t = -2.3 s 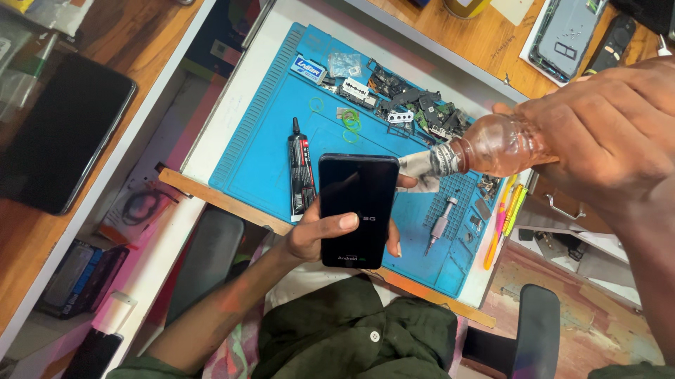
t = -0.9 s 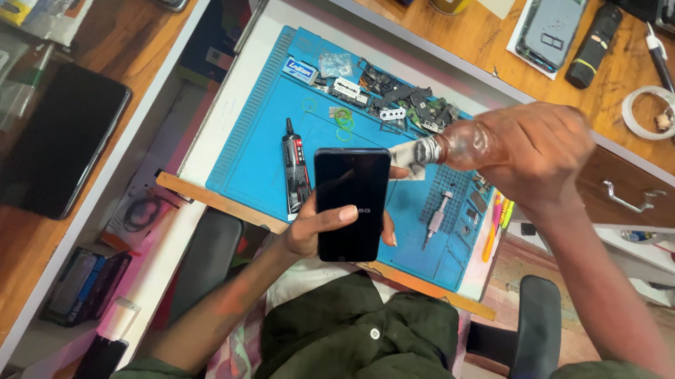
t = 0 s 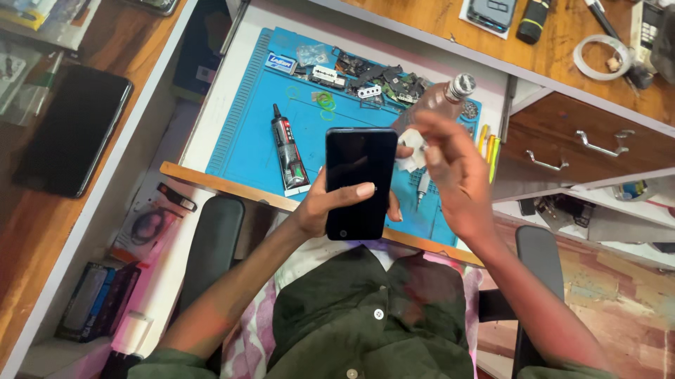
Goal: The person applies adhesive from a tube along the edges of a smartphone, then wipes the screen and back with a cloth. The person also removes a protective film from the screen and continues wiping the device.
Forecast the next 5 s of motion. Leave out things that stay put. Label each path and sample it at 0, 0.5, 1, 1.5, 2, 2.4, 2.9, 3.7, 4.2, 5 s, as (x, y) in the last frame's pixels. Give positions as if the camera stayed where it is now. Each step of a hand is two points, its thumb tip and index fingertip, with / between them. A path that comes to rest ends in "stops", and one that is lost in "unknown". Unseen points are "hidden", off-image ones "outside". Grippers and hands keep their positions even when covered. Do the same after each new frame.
dark blue Vivo smartphone: (360, 183) (364, 192) (368, 210) (367, 207) (370, 214) (377, 225) (380, 220) (366, 201) (373, 210) (333, 173)
small white cloth: (411, 149) (448, 132) (377, 161) (394, 176) (414, 187) (424, 199) (428, 197) (395, 203) (409, 157) (364, 233)
left hand: (369, 188)/(395, 147) (377, 181)/(401, 159) (392, 199)/(401, 188) (391, 212)/(400, 196) (393, 219)/(403, 206) (396, 226)/(410, 212) (397, 226)/(409, 206) (374, 185)/(361, 139) (377, 189)/(368, 151) (346, 160)/(334, 122)
right hand: (435, 149)/(431, 122) (443, 139)/(456, 123) (394, 160)/(382, 149) (397, 174)/(394, 157) (406, 184)/(408, 167) (431, 199)/(431, 182) (432, 194)/(435, 179) (401, 189)/(409, 196) (403, 169)/(414, 180) (370, 216)/(384, 227)

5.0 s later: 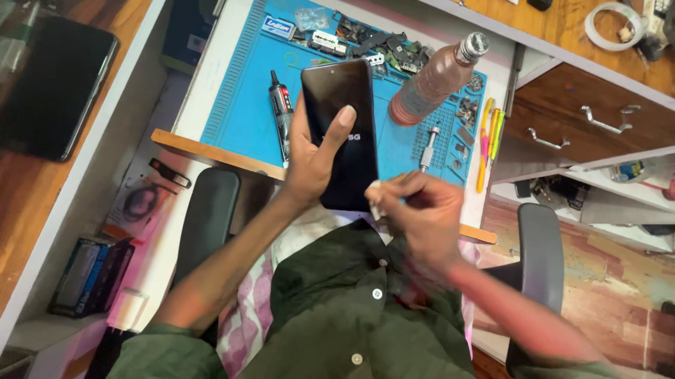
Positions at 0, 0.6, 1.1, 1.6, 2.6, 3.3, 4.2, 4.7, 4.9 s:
dark blue Vivo smartphone: (342, 135) (350, 138) (378, 169) (383, 172) (353, 148) (314, 128) (315, 131) (330, 138) (331, 140)
small white cloth: (374, 198) (382, 198) (419, 126) (411, 115) (386, 165) (357, 191) (384, 166) (387, 168) (391, 170)
left hand: (356, 119)/(343, 80) (356, 117)/(342, 78) (392, 156)/(387, 116) (391, 143)/(373, 102) (341, 110)/(339, 72) (321, 108)/(313, 77) (338, 117)/(320, 82) (358, 126)/(347, 88) (355, 127)/(341, 90)
right hand: (380, 180)/(395, 190) (387, 197)/(396, 203) (421, 127)/(433, 133) (412, 123)/(421, 135) (386, 172)/(390, 164) (372, 186)/(381, 194) (385, 174)/(395, 187) (394, 169)/(396, 168) (402, 179)/(403, 174)

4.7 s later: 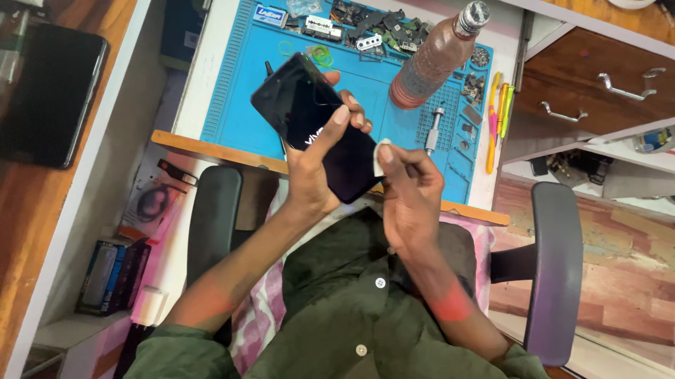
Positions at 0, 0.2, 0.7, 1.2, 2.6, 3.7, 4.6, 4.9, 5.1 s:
dark blue Vivo smartphone: (317, 128) (320, 131) (306, 123) (314, 126) (391, 181) (395, 175) (372, 169) (352, 151) (355, 156)
small white cloth: (381, 156) (386, 158) (378, 158) (377, 179) (410, 141) (439, 145) (410, 163) (387, 154) (386, 155)
left hand: (345, 113)/(332, 75) (343, 115)/(326, 78) (326, 107)/(308, 72) (312, 98)/(309, 71) (412, 186)/(415, 103) (405, 192)/(411, 110) (389, 157)/(378, 113) (367, 135)/(351, 87) (361, 133)/(345, 90)
right hand: (388, 156)/(390, 155) (397, 166)/(399, 161) (380, 165)/(384, 163) (393, 180)/(390, 169) (427, 145)/(427, 130) (446, 160)/(446, 149) (409, 166)/(428, 179) (390, 163)/(407, 171) (389, 166)/(403, 171)

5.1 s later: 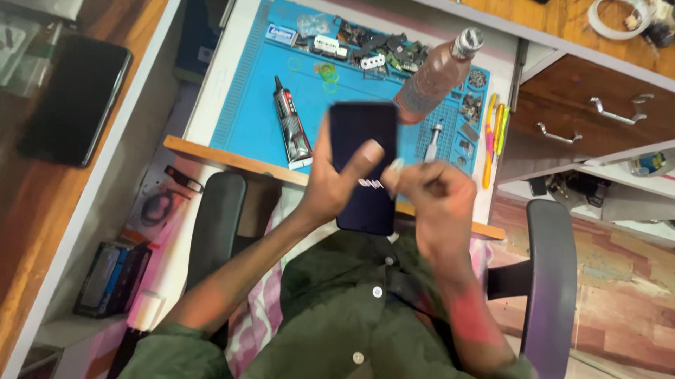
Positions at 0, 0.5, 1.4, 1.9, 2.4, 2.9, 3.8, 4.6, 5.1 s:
dark blue Vivo smartphone: (365, 168) (383, 183) (384, 180) (359, 158) (351, 146) (385, 182) (346, 137) (332, 138) (335, 140)
small white cloth: (394, 168) (425, 132) (421, 149) (406, 170) (391, 192) (435, 135) (391, 200) (354, 210) (394, 186)
left hand: (372, 147)/(357, 107) (394, 166)/(388, 125) (396, 162)/(383, 112) (360, 126)/(352, 98) (361, 125)/(350, 90) (404, 172)/(398, 126) (339, 112)/(335, 93) (330, 120)/(301, 98) (336, 120)/(304, 94)
right hand: (397, 179)/(410, 185) (422, 149)/(440, 157) (419, 157)/(436, 162) (358, 201)/(360, 193) (397, 195)/(398, 183) (441, 141)/(442, 132) (402, 201)/(404, 190) (365, 206)/(376, 194) (402, 185)/(405, 175)

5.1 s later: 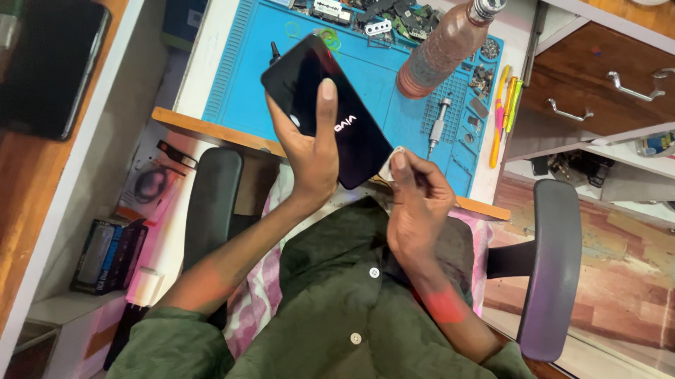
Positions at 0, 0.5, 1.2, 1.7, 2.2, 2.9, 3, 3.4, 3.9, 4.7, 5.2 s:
dark blue Vivo smartphone: (328, 112) (377, 145) (365, 144) (364, 148) (358, 155) (356, 157) (352, 150) (358, 153) (347, 138) (358, 161) (402, 103)
small white cloth: (391, 163) (410, 100) (389, 93) (383, 105) (359, 113) (388, 109) (350, 161) (363, 116) (348, 191) (399, 119) (477, 98)
left hand: (329, 89)/(294, 60) (385, 121)/(378, 85) (334, 91)/(368, 77) (351, 78)/(399, 63) (347, 78)/(403, 70) (343, 80)/(395, 71) (333, 76)/(386, 67) (346, 80)/(395, 78) (323, 72)/(370, 63) (350, 91)/(392, 71) (302, 84)/(384, 61)
right hand: (400, 162)/(403, 152) (409, 101)/(415, 96) (398, 112)/(388, 100) (381, 128)/(374, 117) (365, 137)/(354, 119) (391, 132)/(384, 114) (364, 178)/(347, 162) (367, 135)/(357, 123) (362, 200)/(343, 194) (399, 124)/(406, 104) (478, 107)/(492, 78)

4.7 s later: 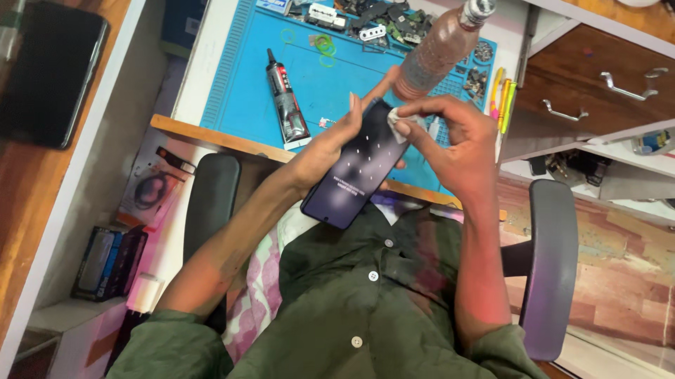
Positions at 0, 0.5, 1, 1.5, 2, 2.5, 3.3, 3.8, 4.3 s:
dark blue Vivo smartphone: (358, 164) (400, 107) (333, 129) (324, 124) (339, 133) (326, 126) (349, 135) (366, 143) (367, 151)
small white cloth: (398, 123) (474, 101) (324, 207) (329, 191) (340, 173) (328, 200) (344, 139) (383, 100) (359, 118)
left hand: (349, 96)/(390, 76) (301, 90)/(382, 66) (309, 87)/(345, 80) (294, 88)/(314, 37) (321, 112)/(335, 51) (306, 99)/(326, 52) (332, 91)/(378, 76) (366, 181)/(386, 92) (361, 187)/(390, 107)
right hand: (397, 127)/(404, 108) (474, 110)/(488, 82) (339, 201)/(338, 195) (336, 197)/(340, 180) (345, 179)/(350, 165) (333, 204)/(333, 191) (358, 144)/(354, 132) (385, 108)/(384, 97) (375, 121)/(368, 113)

